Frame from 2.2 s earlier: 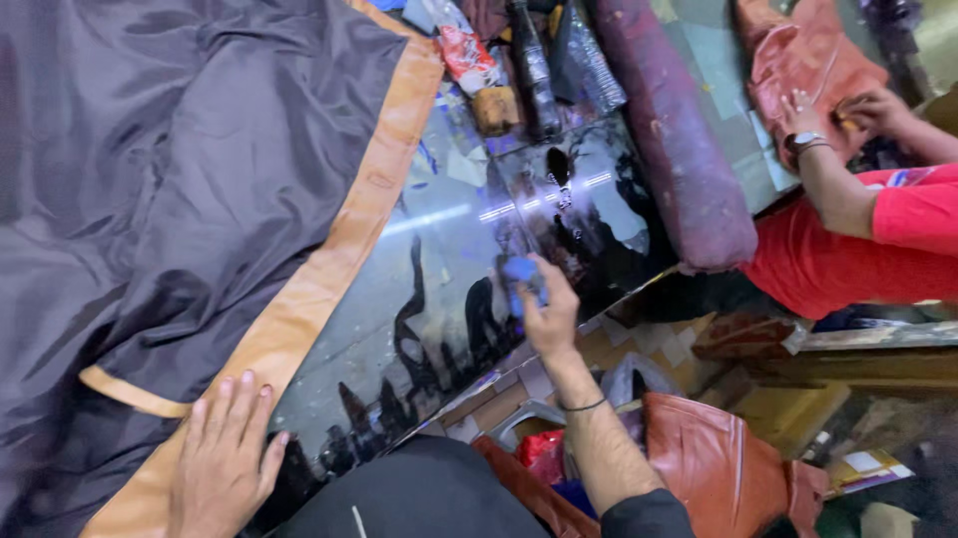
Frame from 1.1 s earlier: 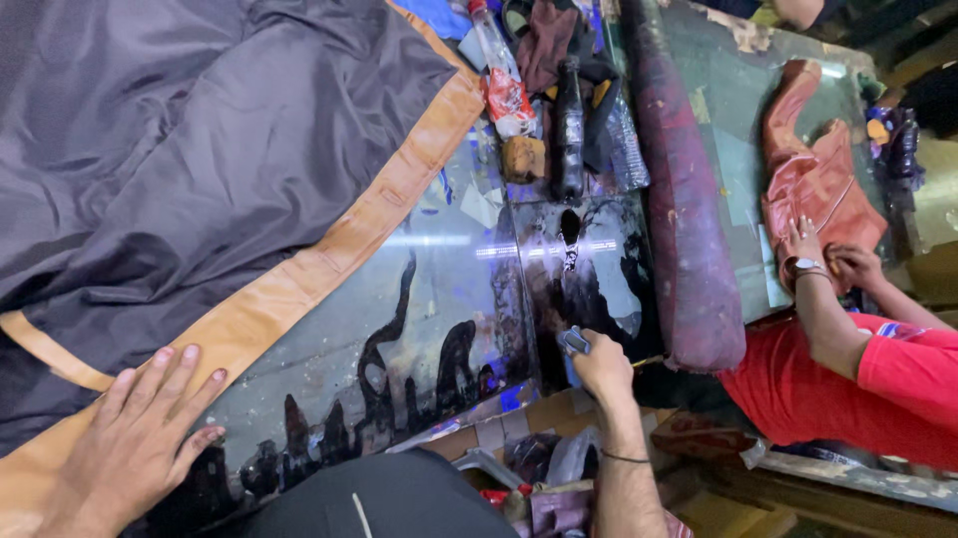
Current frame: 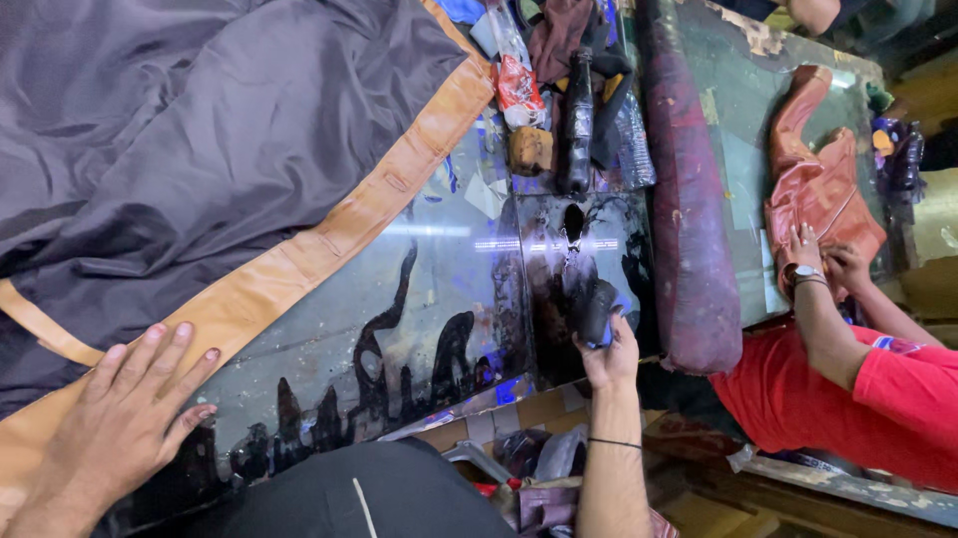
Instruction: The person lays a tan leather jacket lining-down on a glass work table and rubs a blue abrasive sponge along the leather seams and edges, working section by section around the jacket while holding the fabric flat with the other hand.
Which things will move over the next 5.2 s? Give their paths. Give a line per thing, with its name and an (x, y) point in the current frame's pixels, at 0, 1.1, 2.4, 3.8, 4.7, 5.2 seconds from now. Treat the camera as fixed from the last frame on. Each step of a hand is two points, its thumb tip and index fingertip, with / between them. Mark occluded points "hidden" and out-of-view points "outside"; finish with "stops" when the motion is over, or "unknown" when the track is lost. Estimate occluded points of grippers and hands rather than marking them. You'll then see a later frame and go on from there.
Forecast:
blue and black sponge pad: (597, 314) (563, 323) (572, 304) (381, 255) (331, 333) (354, 300)
tan leather jacket with dark lining: (180, 164) (180, 164) (180, 164) (180, 164) outside outside
left hand: (209, 412)/(213, 349) (216, 405)/(223, 346) (224, 393)/(230, 337) (283, 388)/(299, 317) (208, 370)/(197, 342) (205, 373)/(194, 352)
right hand: (615, 309)/(606, 293) (582, 324)/(564, 308) (592, 299)/(602, 298) (397, 252)/(390, 230) (347, 351)/(352, 325) (356, 313)/(363, 290)

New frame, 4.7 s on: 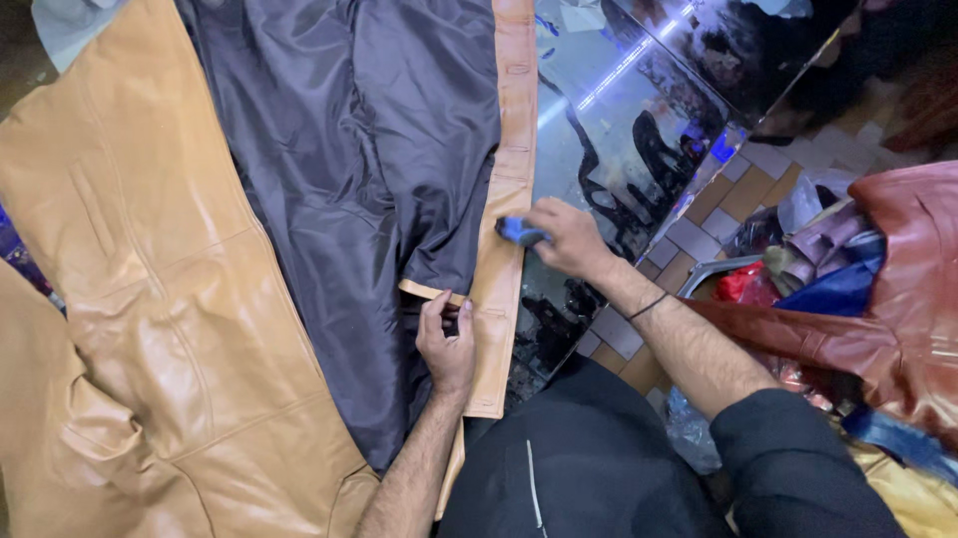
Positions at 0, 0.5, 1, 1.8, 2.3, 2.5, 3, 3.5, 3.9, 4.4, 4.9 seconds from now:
blue and black sponge pad: (519, 230) (516, 197) (522, 213) (526, 196) (498, 280) (491, 303) (528, 261) (529, 273) (521, 277) (480, 325) (484, 337)
tan leather jacket with dark lining: (277, 254) (279, 248) (282, 252) (288, 259) (286, 266) (284, 268) (292, 273) (292, 267) (310, 284) (314, 282) (320, 274)
left hand: (469, 303)/(450, 291) (468, 308)/(452, 299) (466, 310)/(455, 304) (465, 300)/(457, 287) (457, 299)/(449, 290) (456, 299)/(448, 289) (459, 296)/(450, 287) (462, 292)/(449, 278) (457, 332)/(452, 319) (451, 313)/(443, 306) (453, 297)/(445, 288)
right hand: (540, 235)/(529, 213) (525, 205)/(516, 185) (529, 221)/(521, 202) (536, 207)/(516, 197) (506, 279)/(486, 271) (511, 294)/(489, 287) (537, 282)/(514, 272) (546, 273)/(519, 269) (536, 289)/(508, 282) (495, 317)/(471, 313) (496, 326)/(471, 324)

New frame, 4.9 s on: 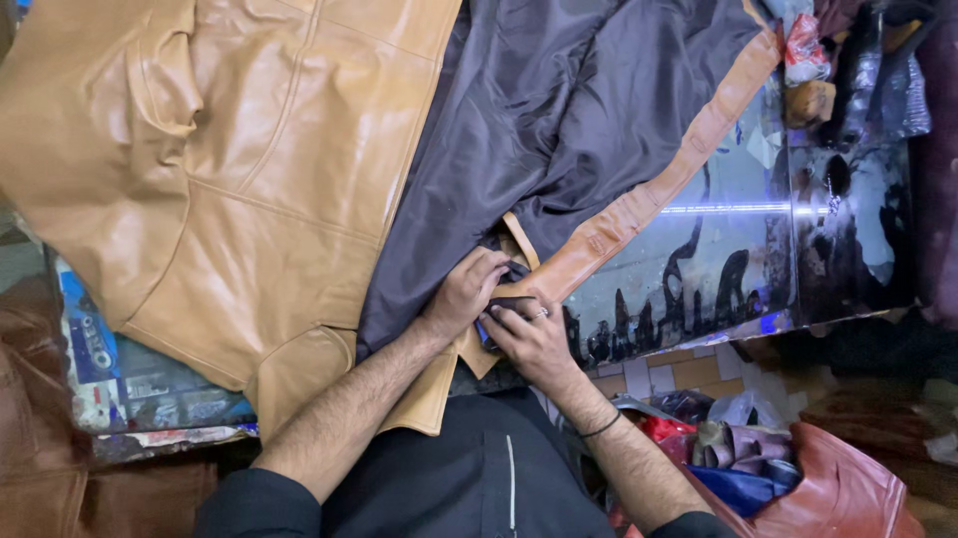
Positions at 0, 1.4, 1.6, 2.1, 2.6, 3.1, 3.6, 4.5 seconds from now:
blue and black sponge pad: (497, 320) (488, 345) (497, 318) (485, 374) (490, 403) (530, 300) (526, 340) (599, 243)
tan leather jacket with dark lining: (412, 157) (401, 203) (404, 202) (401, 203) (403, 206) (397, 201) (396, 192) (391, 173)
left hand: (498, 269)/(503, 257) (473, 391)/(455, 312) (473, 402)/(450, 318) (464, 413)/(451, 318) (462, 414)/(450, 321) (457, 411)/(445, 319) (453, 415)/(444, 324) (431, 396)/(393, 350)
right hand: (512, 319)/(498, 302) (504, 356)/(481, 336) (503, 340)/(482, 322) (498, 377)/(475, 365) (520, 384)/(496, 371) (537, 311)/(519, 291) (560, 338)/(535, 322) (600, 255)/(599, 237)

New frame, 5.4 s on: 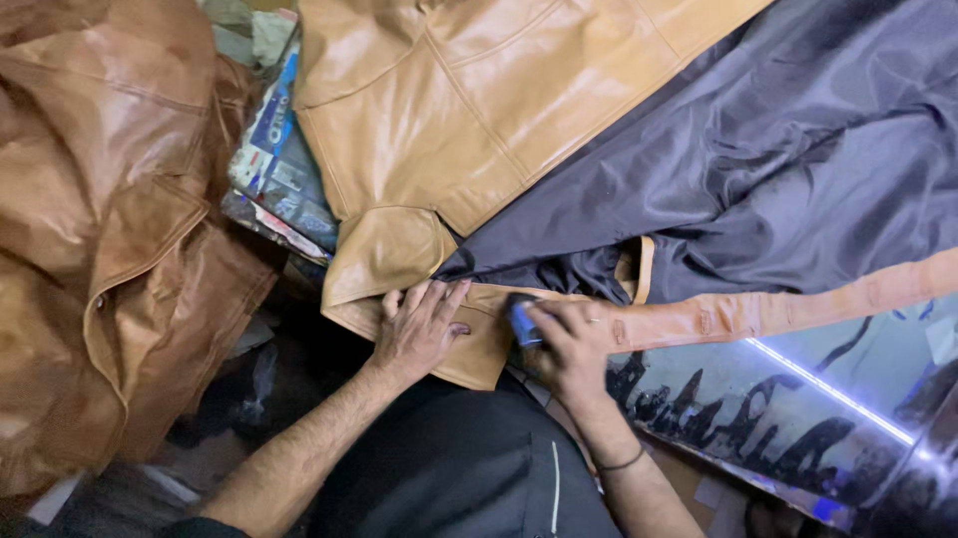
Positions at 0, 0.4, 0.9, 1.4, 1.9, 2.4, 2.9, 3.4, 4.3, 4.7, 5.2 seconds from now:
blue and black sponge pad: (524, 321) (498, 333) (545, 332) (486, 328) (551, 364) (620, 343) (583, 348) (695, 410) (480, 323) (706, 427) (847, 35)
tan leather jacket with dark lining: (591, 149) (595, 163) (593, 173) (594, 169) (584, 175) (584, 165) (583, 160) (573, 160) (598, 125) (643, 115) (749, 88)
left hand: (466, 333)/(463, 280) (478, 346)/(488, 290) (462, 322)/(486, 294) (463, 316)/(472, 300) (457, 325)/(474, 296) (449, 320)/(469, 293) (447, 321)/(470, 294) (457, 286)/(463, 271) (465, 194)/(447, 184) (455, 82)/(439, 90) unknown
right hand: (541, 340)/(528, 305) (530, 345)/(516, 314) (542, 344)/(542, 314) (510, 339)/(495, 314) (585, 376)/(569, 345) (617, 349)/(619, 324) (624, 364)/(618, 337) (685, 410)/(702, 398) (476, 324)/(483, 311) (727, 429)/(731, 384) (869, 15)/(838, 47)

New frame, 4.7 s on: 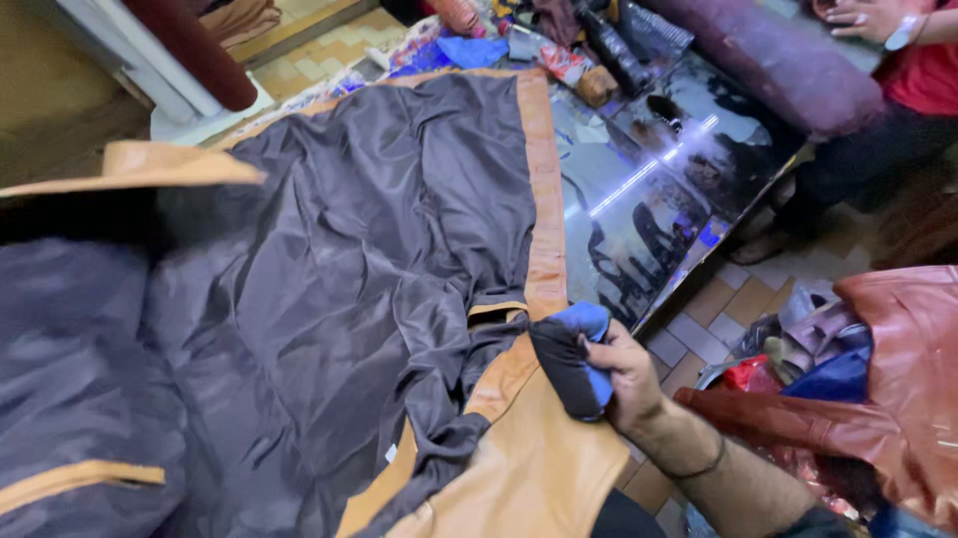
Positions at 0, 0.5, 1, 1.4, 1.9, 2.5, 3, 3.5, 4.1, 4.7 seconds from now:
blue and black sponge pad: (575, 356) (338, 170) (425, 105) (548, 199) (523, 221) (517, 234) (524, 304) (530, 307) (532, 331) (543, 305)
tan leather jacket with dark lining: (329, 314) (349, 229) (312, 209) (350, 317) (354, 323) (339, 315) (310, 320) (308, 291) (323, 279) (328, 296)
right hand: (576, 343)/(549, 322) (328, 161)/(346, 173) (432, 107)/(413, 73) (549, 198)/(543, 184) (528, 216)/(514, 201) (525, 226)/(513, 213) (533, 300)/(518, 287) (534, 297)/(518, 288) (531, 320)/(531, 316) (534, 297)/(542, 292)

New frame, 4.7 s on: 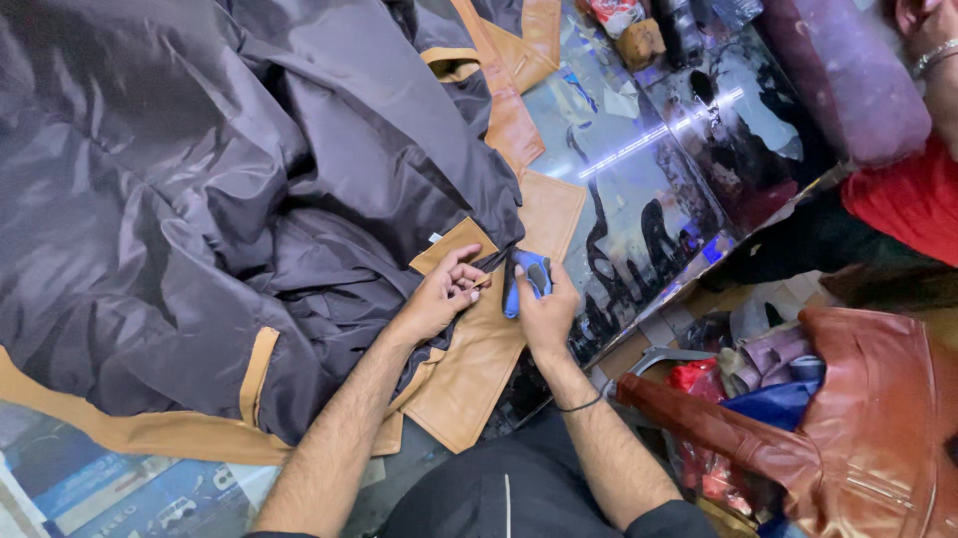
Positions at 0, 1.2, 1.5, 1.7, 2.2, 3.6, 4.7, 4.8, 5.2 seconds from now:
blue and black sponge pad: (525, 281) (575, 260) (541, 294) (539, 298) (542, 273) (498, 290) (546, 230) (549, 214) (524, 241)
tan leather jacket with dark lining: (277, 224) (279, 246) (277, 245) (276, 247) (268, 258) (274, 246) (264, 216) (257, 208) (244, 235)
left hand: (477, 296)/(479, 250) (496, 269)/(502, 257) (480, 234)/(507, 244) (483, 232)/(497, 243) (450, 218)/(486, 232) (461, 242)/(487, 227) (464, 278)/(465, 241) (440, 261)/(428, 221) (454, 317)/(456, 323)
right hand: (517, 271)/(527, 265) (574, 272)/(570, 250) (554, 291)/(552, 269) (552, 293)/(546, 272) (536, 278)/(539, 262) (525, 288)/(504, 266) (561, 227)/(559, 210) (557, 211)/(554, 195) (532, 234)/(518, 219)

